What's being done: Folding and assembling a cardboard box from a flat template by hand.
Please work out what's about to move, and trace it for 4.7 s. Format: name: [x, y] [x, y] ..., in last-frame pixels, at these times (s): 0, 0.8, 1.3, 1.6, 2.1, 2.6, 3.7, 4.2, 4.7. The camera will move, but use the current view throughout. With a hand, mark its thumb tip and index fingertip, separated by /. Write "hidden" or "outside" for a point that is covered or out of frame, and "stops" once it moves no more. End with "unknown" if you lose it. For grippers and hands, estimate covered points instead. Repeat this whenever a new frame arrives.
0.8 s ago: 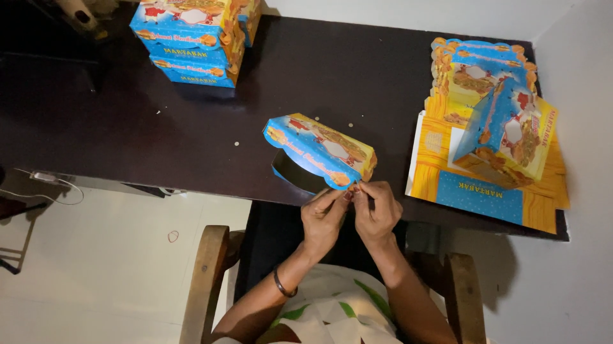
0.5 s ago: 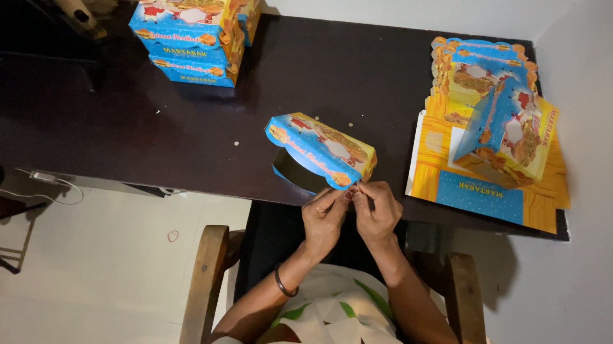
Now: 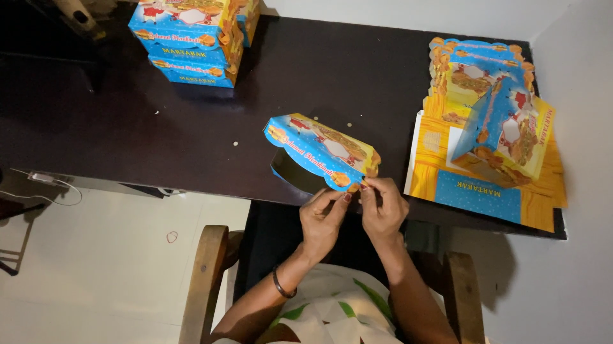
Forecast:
right hand: [370, 183]/[369, 179] [360, 189]/[360, 181] [362, 188]/[359, 181] [359, 188]/[356, 183] [356, 190]/[353, 185] [353, 190]/[350, 186] [359, 187]/[353, 184] stops

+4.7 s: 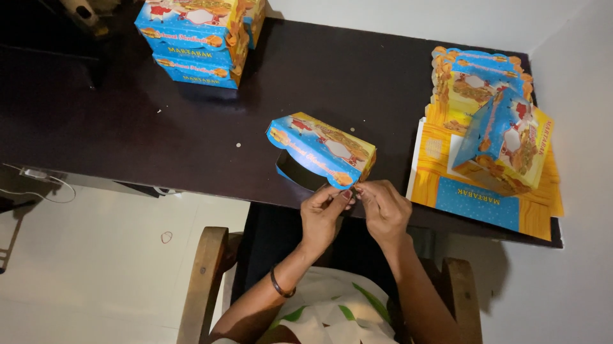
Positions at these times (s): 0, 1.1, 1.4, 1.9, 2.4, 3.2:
left hand: [347, 193]/[348, 186] [352, 196]/[349, 183] [353, 193]/[350, 183] [352, 191]/[351, 184] [351, 191]/[343, 181] [328, 190]/[324, 184]
right hand: [367, 187]/[359, 186] [364, 185]/[359, 185] [361, 190]/[354, 186] [366, 196]/[364, 185] [367, 188]/[372, 178] [364, 194]/[378, 187]

